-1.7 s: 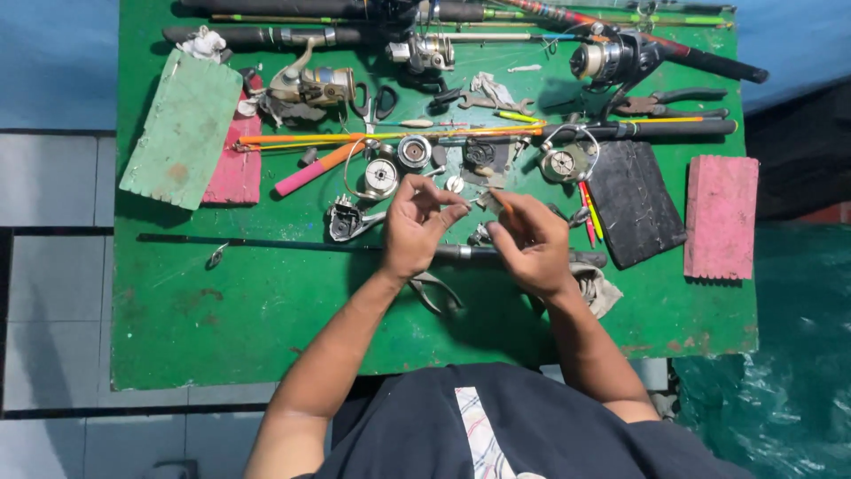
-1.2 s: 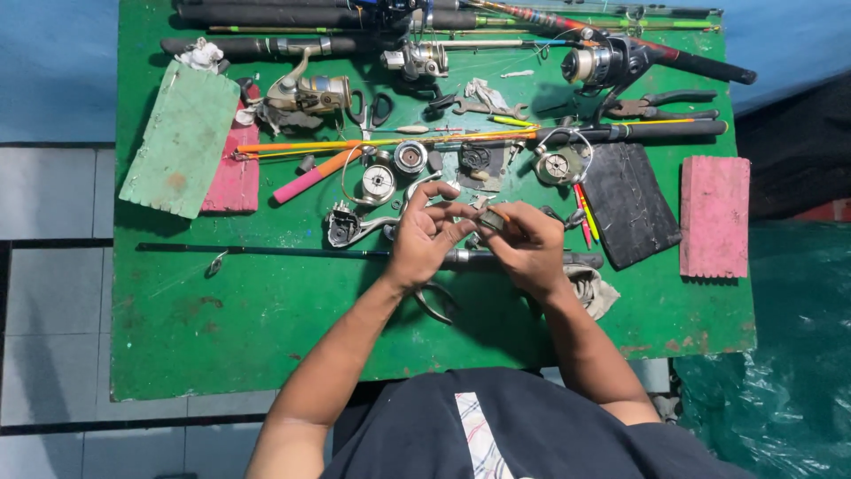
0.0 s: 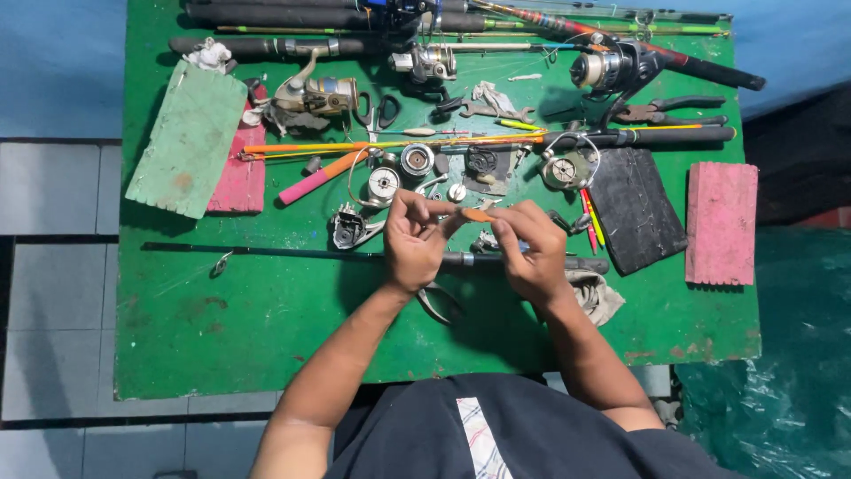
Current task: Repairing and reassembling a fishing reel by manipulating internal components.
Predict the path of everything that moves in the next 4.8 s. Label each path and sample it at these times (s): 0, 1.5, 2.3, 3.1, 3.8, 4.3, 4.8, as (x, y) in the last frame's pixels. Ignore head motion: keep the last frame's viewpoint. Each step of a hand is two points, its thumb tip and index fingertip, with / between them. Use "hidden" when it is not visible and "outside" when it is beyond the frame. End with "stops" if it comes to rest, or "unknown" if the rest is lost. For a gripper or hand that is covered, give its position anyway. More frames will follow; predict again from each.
orange toothbrush: (503, 222) (520, 210) (522, 219) (525, 220) (514, 227) (504, 223) (535, 223)
small metal reel part: (460, 210) (466, 210) (467, 210) (472, 221) (476, 225) (480, 226) (471, 220)
left hand: (461, 214)/(426, 216) (459, 201)/(426, 213) (463, 215)/(435, 196) (461, 220)/(449, 210) (475, 226)/(466, 221) (475, 228)/(458, 220) (463, 219)/(449, 213)
right hand: (498, 218)/(481, 213) (503, 217)/(497, 198) (498, 223)/(504, 198) (509, 220)/(503, 220) (484, 231)/(485, 220) (485, 222)/(484, 225) (510, 213)/(501, 215)

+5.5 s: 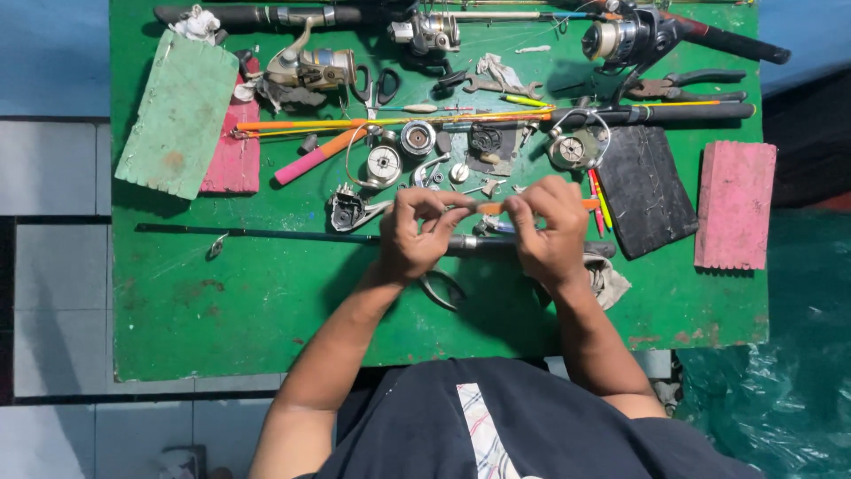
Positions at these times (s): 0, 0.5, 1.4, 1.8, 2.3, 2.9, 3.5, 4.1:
orange toothbrush: (529, 206) (537, 209) (518, 214) (510, 218) (507, 223) (509, 220) (513, 214) (507, 219)
left hand: (465, 206)/(441, 209) (473, 205)/(431, 196) (469, 202)/(429, 190) (465, 201)/(427, 186) (477, 215)/(466, 194) (478, 213)/(462, 176) (473, 206)/(452, 171) (476, 207)/(460, 176)
right hand: (507, 194)/(508, 212) (524, 196)/(518, 221) (505, 199)/(505, 215) (497, 204)/(498, 222) (498, 204)/(491, 235) (501, 207)/(497, 230) (505, 200)/(498, 225) (501, 206)/(496, 227)

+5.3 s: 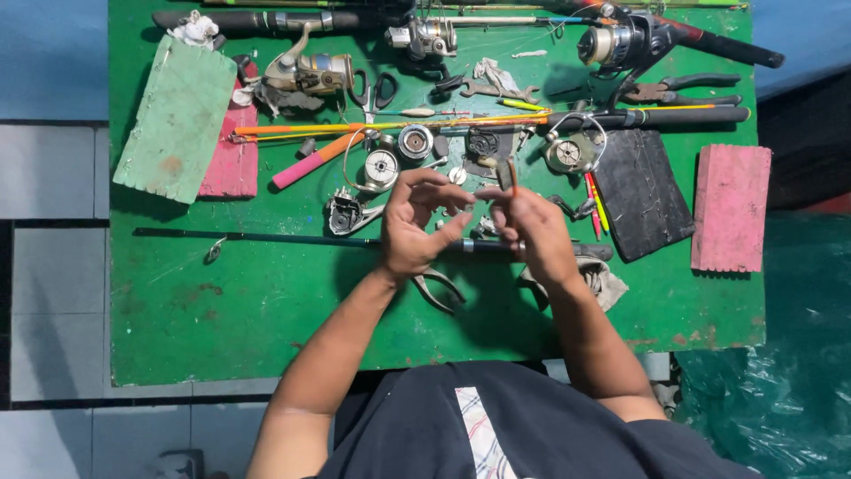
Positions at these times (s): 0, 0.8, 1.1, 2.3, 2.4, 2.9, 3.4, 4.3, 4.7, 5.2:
orange toothbrush: (516, 208) (532, 214) (532, 214) (564, 174) (555, 175) (548, 222) (568, 227) stops
small metal reel part: (473, 202) (473, 206) (473, 205) (470, 199) (465, 200) (441, 181) (468, 192) (545, 184) (559, 198) (532, 193)
grey cloth rag: (600, 283) (600, 283) (600, 283) (600, 283) (600, 283) (600, 283) (600, 283) (600, 283) (573, 291) (503, 258)
left hand: (471, 215)/(446, 181) (472, 212)/(450, 191) (471, 208)/(450, 192) (468, 209)/(451, 183) (465, 205)/(449, 181) (439, 182)/(428, 167) (468, 199)/(455, 183) (530, 252)/(522, 209) (535, 271)/(549, 257) (501, 210)/(511, 177)
right hand: (516, 198)/(488, 195) (501, 212)/(488, 202) (501, 209)/(490, 200) (555, 176)/(548, 155) (559, 177)/(566, 164) (532, 203)/(538, 195) (482, 204)/(472, 197) (547, 188)/(545, 184) (558, 203)/(560, 200) (533, 196)/(532, 193)

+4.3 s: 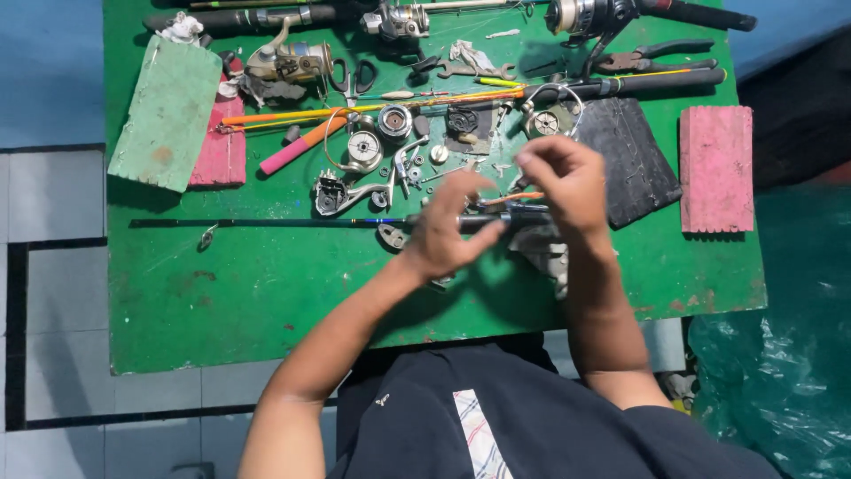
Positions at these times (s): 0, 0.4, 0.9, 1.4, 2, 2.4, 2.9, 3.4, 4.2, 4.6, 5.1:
small metal reel part: (520, 154) (532, 165) (504, 161) (470, 164) (492, 201) (488, 227) (482, 261) (455, 181) (447, 170) hidden hidden
grey cloth rag: (549, 259) (560, 264) (479, 237) (451, 193) (462, 185) (469, 205) (445, 177) (448, 183) (458, 189) (453, 178) (448, 181)
left hand: (507, 222)/(494, 179) (521, 246)/(533, 230) (477, 184)/(483, 149) (460, 211)/(452, 152) (454, 196)/(467, 178) (442, 197)/(458, 178) (440, 174)/(436, 151) (429, 170)/(424, 141) (445, 176)/(430, 136) (428, 159)/(424, 131) (442, 177)/(427, 163)
right hand: (522, 158)/(520, 155) (532, 170)/(533, 167) (505, 164)/(504, 162) (472, 166)/(470, 167) (494, 200)/(491, 210) (565, 244)/(550, 249) (487, 261)/(492, 256) (458, 183)/(456, 180) (449, 173)/(452, 164) (457, 168)/(458, 139) (454, 179)/(462, 175)

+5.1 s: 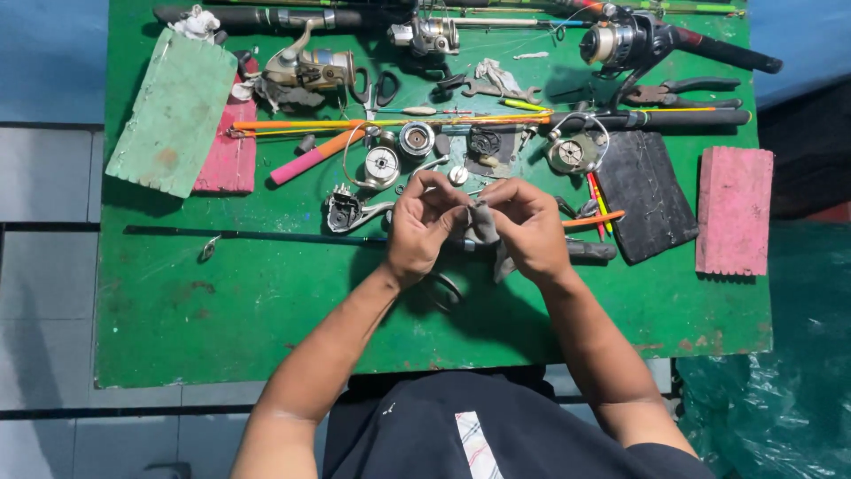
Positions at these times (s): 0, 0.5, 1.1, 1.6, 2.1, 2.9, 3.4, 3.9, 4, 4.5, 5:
grey cloth rag: (485, 229) (480, 224) (480, 220) (483, 228) (484, 229) (484, 218) (481, 215) (473, 207) (507, 220) (513, 232) (490, 219)
left hand: (467, 210)/(452, 193) (464, 206)/(442, 190) (466, 204)/(446, 187) (469, 217)/(445, 154) (465, 210)/(452, 160) (465, 201)/(437, 201) (474, 205)/(438, 213) (428, 168)/(401, 175) (454, 164)/(417, 169) (478, 205)/(456, 196) (469, 204)/(448, 197)
right hand: (479, 212)/(486, 207) (476, 207)/(485, 204) (474, 205)/(481, 200) (479, 215)/(472, 205) (478, 211)/(479, 205) (475, 204)/(478, 203) (474, 200)/(481, 206) (480, 256)/(489, 248) (520, 284)/(527, 294) (500, 212)/(493, 200) (481, 205)/(476, 201)

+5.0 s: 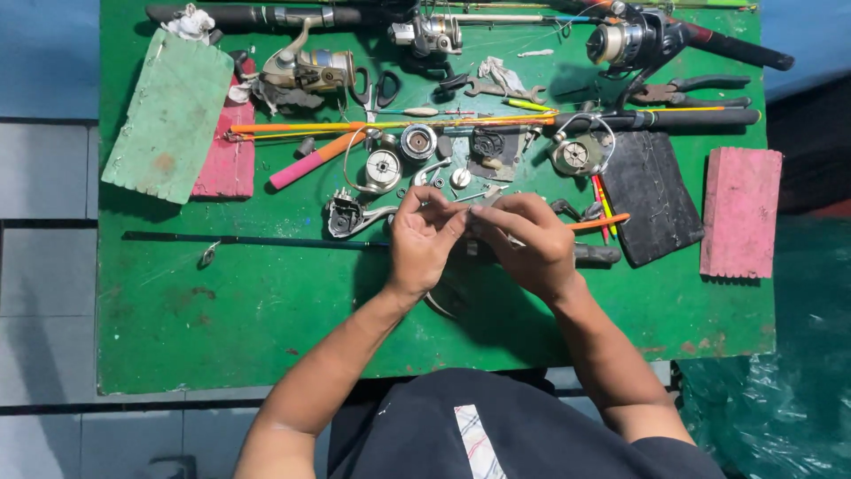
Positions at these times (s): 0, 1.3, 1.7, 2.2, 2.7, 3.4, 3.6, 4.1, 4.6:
left hand: (467, 212)/(446, 204) (467, 208)/(463, 176) (465, 209)/(461, 173) (461, 208)/(457, 171) (465, 210)/(460, 174) (472, 215)/(470, 175) (471, 214)/(469, 176) (470, 213)/(469, 177) (472, 217)/(464, 172)
right hand: (480, 215)/(475, 211) (493, 196)/(478, 199) (496, 198)/(485, 194) (482, 198)/(471, 197) (489, 196)/(482, 194) (489, 203)/(495, 195) stops

